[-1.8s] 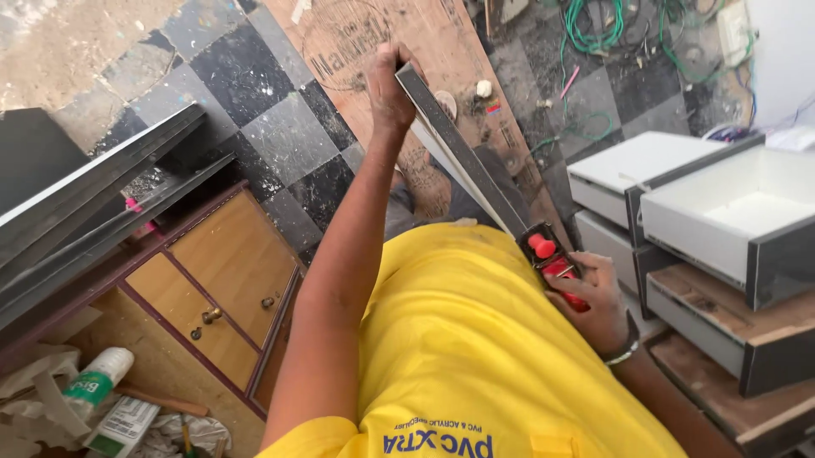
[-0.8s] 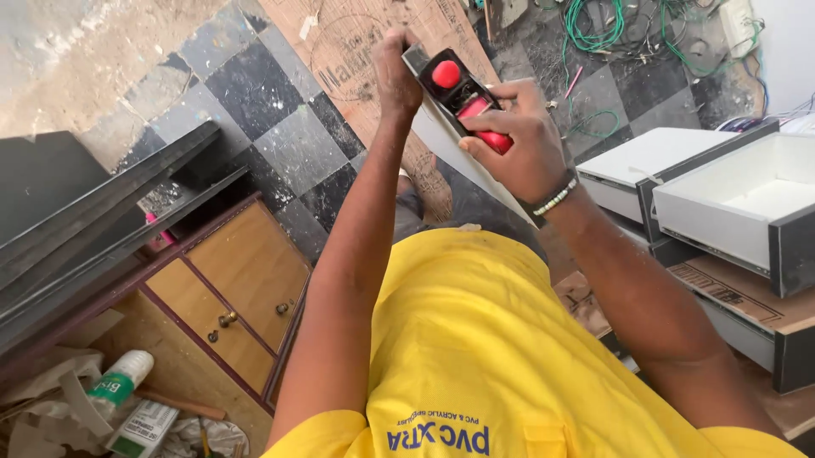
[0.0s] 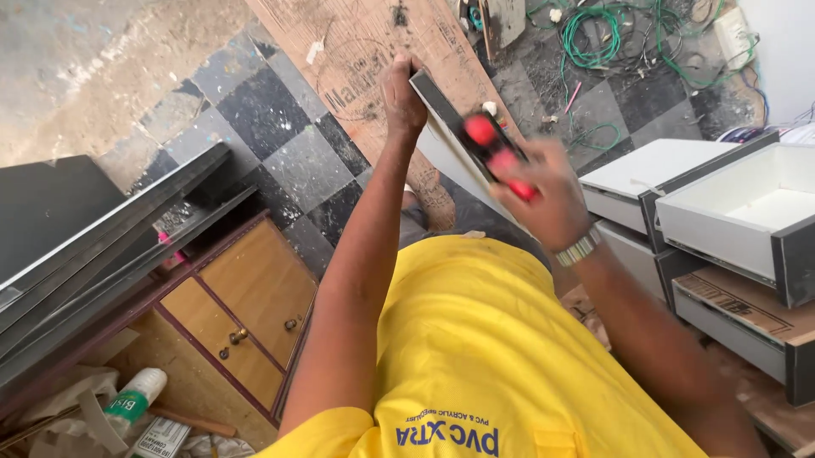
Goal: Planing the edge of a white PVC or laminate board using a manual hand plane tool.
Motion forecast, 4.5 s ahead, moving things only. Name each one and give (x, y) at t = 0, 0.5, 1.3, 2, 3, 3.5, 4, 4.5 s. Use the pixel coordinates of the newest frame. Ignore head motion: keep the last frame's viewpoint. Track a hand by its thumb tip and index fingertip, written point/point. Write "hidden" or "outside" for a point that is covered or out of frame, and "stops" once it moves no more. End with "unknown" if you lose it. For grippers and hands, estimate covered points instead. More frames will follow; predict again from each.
red and black hand plane: (500, 158) (466, 118) (463, 105) (482, 129) (564, 254) (492, 177) (448, 102) (545, 223)
white board with dark grey edge: (463, 155) (471, 170) (468, 162) (462, 148) (470, 149) (452, 142) (457, 151) (471, 145)
left hand: (404, 62)/(416, 79) (416, 67)/(422, 76) (411, 50)/(421, 73) (420, 55)/(427, 68) (396, 54)/(426, 84) stops
right hand: (497, 198)/(502, 175) (471, 164)/(475, 145) (467, 152)/(469, 126) (485, 175)/(489, 151) (551, 280)/(555, 257) (492, 210)/(495, 187) (452, 151)/(456, 127) (537, 249)/(541, 227)

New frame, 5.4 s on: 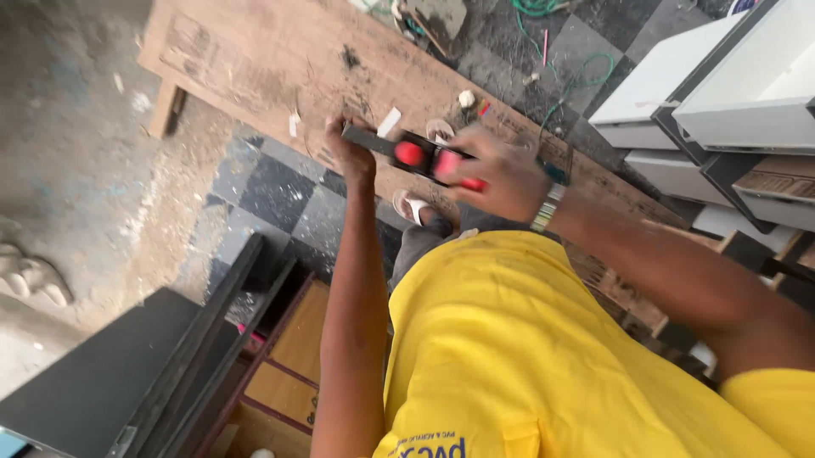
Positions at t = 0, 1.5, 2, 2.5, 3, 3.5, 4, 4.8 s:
red and black hand plane: (441, 164) (559, 205) (550, 197) (516, 241) (503, 246) (393, 207) (362, 181) (396, 177)
white board with dark grey edge: (414, 162) (433, 203) (445, 229) (429, 208) (418, 210) (426, 216) (431, 219) (427, 213)
left hand: (327, 122)/(359, 128) (536, 248)/(500, 233) (443, 209)/(419, 174) (313, 168)/(363, 160) (313, 165)/(364, 162) (315, 162)/(357, 164) (320, 165)/(358, 154) (331, 147)/(361, 144)
right hand: (461, 202)/(461, 180) (593, 200)/(544, 203) (575, 196)/(541, 190) (531, 274)/(520, 241) (518, 277)/(503, 254) (416, 238)/(400, 215) (384, 213)/(370, 190) (415, 208)/(399, 189)

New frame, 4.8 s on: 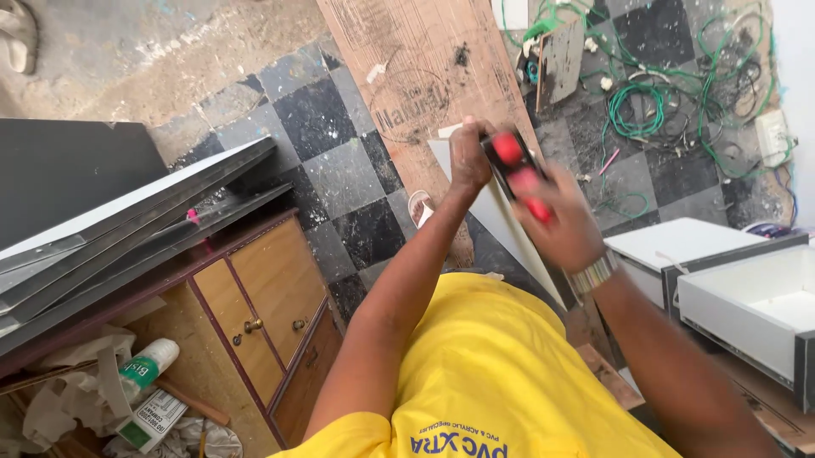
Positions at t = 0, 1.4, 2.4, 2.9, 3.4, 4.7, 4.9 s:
red and black hand plane: (522, 177) (577, 275) (577, 263) (526, 155) (498, 114) (584, 245) (571, 235)
white board with dark grey edge: (509, 224) (519, 207) (514, 205) (514, 215) (515, 215) (515, 199) (511, 196)
left hand: (476, 113)/(493, 129) (469, 112)/(491, 137) (474, 113)/(491, 133) (469, 118)/(477, 124) (478, 124)/(477, 112) (477, 113)/(485, 126) (476, 117)/(480, 124)
right hand: (517, 213)/(517, 188) (570, 301)/(566, 275) (571, 291)/(569, 266) (521, 189)/(522, 165) (495, 159)/(495, 134) (576, 276)/(575, 250) (568, 266)/(565, 241)

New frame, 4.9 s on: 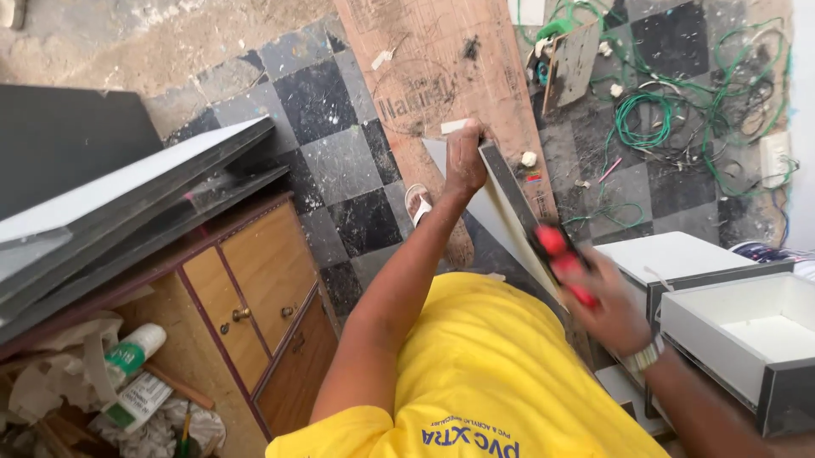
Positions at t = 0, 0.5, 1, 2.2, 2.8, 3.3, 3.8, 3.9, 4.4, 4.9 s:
red and black hand plane: (565, 266) (522, 200) (494, 152) (523, 235) (445, 83) (555, 283) (500, 177) (541, 255) (430, 94) (570, 297)
white board with dark grey edge: (509, 216) (508, 236) (509, 235) (494, 227) (505, 228) (496, 225) (494, 228) (493, 223) (510, 228) (500, 218)
left hand: (482, 132)/(485, 139) (463, 127)/(483, 147) (475, 132)/(479, 128) (462, 132)/(471, 149) (452, 126)/(476, 132) (455, 131)/(475, 158) (458, 133)/(471, 136) (457, 136)/(465, 150) (460, 130)/(466, 124) (463, 134)/(466, 137)
right hand: (559, 296)/(560, 271) (520, 234)/(520, 209) (494, 194)/(493, 169) (520, 266)/(520, 242) (447, 135)/(446, 107) (550, 312)/(545, 283) (497, 214)/(496, 185) (534, 284)/(533, 254) (439, 139)/(436, 108) (561, 324)/(560, 298)

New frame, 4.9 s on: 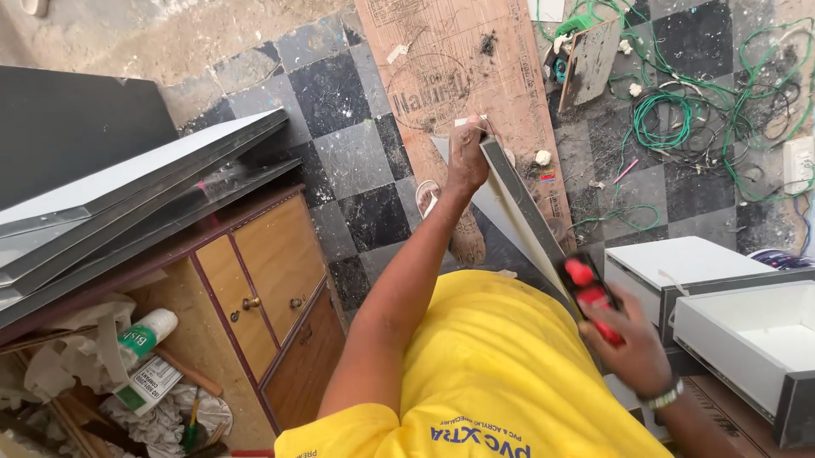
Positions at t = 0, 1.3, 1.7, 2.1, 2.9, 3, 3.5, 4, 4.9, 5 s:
red and black hand plane: (592, 298) (460, 145) (586, 309) (463, 129) (454, 98) (493, 169) (500, 171) (566, 290) (579, 299) (558, 263)
white board with dark grey edge: (520, 216) (514, 245) (517, 223) (513, 232) (514, 226) (510, 229) (511, 235) (508, 224) (509, 216) (505, 221)
left hand: (484, 130)/(487, 132) (457, 129)/(466, 126) (456, 127)/(485, 150) (473, 139)/(460, 122) (461, 126)/(477, 118) (466, 132)/(474, 126) (466, 127)/(475, 139) (466, 138)/(472, 149) (469, 135)/(470, 140) (470, 138)/(471, 142)
right hand: (581, 325)/(582, 299) (464, 182)/(459, 157) (577, 343)/(577, 317) (469, 171)/(463, 145) (459, 141)/(455, 119) (492, 207)/(491, 187) (495, 204)/(499, 185) (553, 312)/(556, 290) (566, 321)/(568, 299) (548, 286)/(551, 262)

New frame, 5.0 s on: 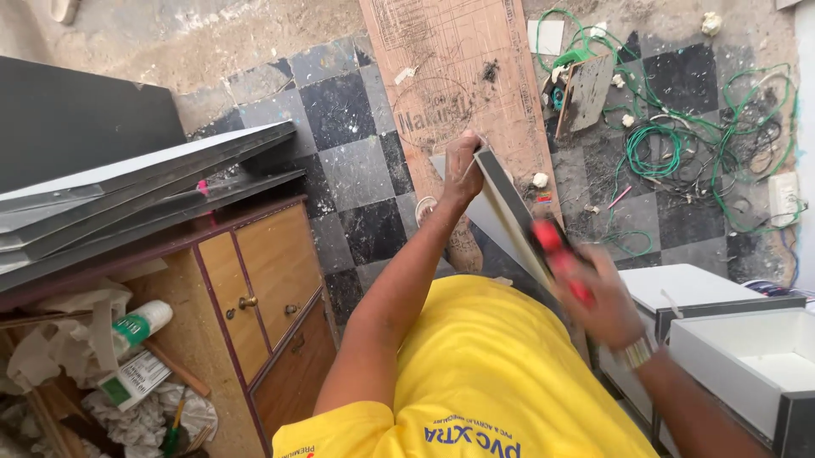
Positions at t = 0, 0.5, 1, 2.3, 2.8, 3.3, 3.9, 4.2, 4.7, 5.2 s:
red and black hand plane: (562, 261) (493, 174) (491, 172) (560, 285) (459, 144) (528, 239) (605, 171) (630, 286) (589, 260) (600, 264)
white board with dark grey edge: (509, 224) (516, 247) (515, 246) (504, 219) (501, 233) (502, 235) (501, 233) (502, 237) (493, 235) (498, 227)
left hand: (479, 143)/(480, 146) (467, 148)/(466, 142) (481, 144)/(470, 137) (463, 138)/(471, 147) (463, 134)/(455, 121) (460, 137)/(477, 155) (465, 139)/(473, 144) (474, 148)/(486, 147) (381, 99)/(379, 107) (495, 178)/(467, 139)
right hand: (552, 283)/(555, 260) (488, 205)/(490, 184) (491, 207)/(492, 188) (553, 311)/(555, 290) (458, 175)/(460, 156) (517, 264)/(519, 244) (589, 186)/(597, 171) (622, 288)/(632, 282) (580, 275)/(588, 261) (611, 272)/(599, 256)

